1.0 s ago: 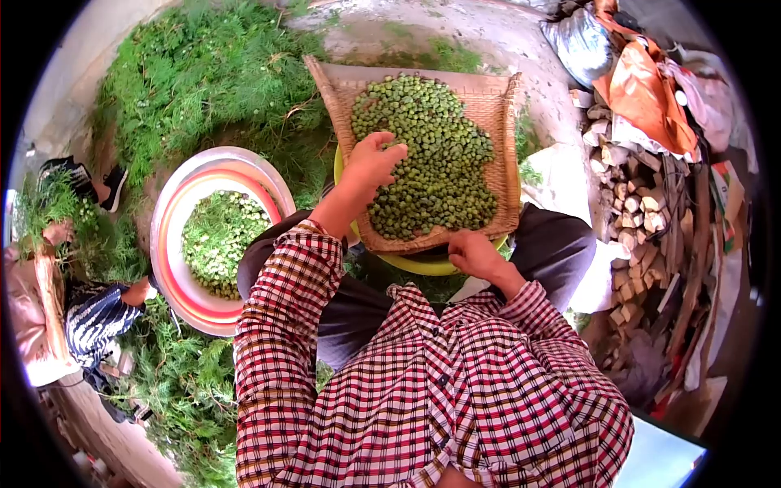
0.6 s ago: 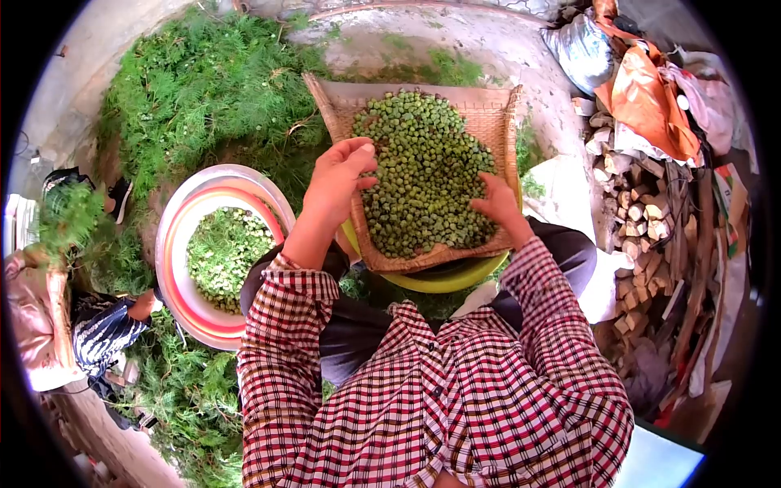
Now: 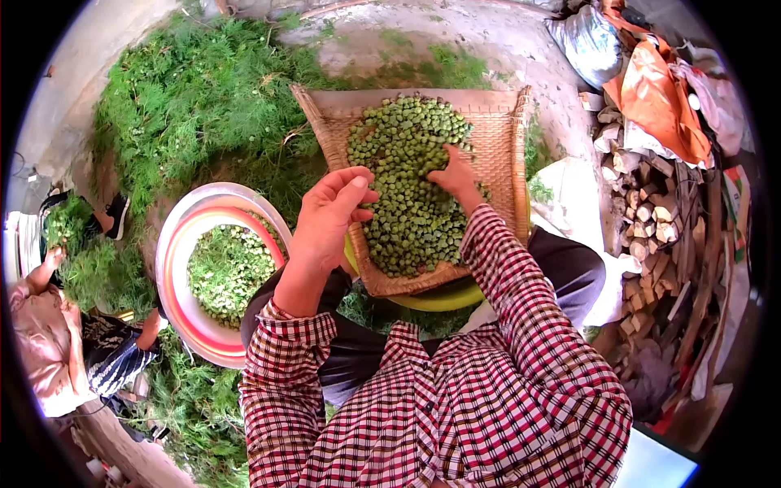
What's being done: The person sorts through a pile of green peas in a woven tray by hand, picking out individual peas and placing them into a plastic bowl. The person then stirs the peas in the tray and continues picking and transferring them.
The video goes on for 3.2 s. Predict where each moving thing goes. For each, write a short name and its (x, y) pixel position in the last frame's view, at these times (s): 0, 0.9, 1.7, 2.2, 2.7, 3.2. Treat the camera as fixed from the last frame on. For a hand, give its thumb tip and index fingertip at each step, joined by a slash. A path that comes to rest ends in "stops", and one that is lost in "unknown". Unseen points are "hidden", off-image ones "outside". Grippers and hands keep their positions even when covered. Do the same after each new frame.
pile of green peas: (411, 183) (405, 201) (399, 208) (398, 213) (409, 202) (400, 198)
left hand: (358, 178)/(368, 173) (359, 175)/(365, 170) (343, 169)/(351, 166) (351, 172)/(359, 171) (365, 179)/(372, 179) (430, 235)/(432, 231)
right hand: (430, 177)/(449, 148) (445, 239)/(448, 204) (433, 256)/(434, 244) (457, 226)/(456, 229) (431, 253)/(431, 247) (441, 234)/(439, 235)

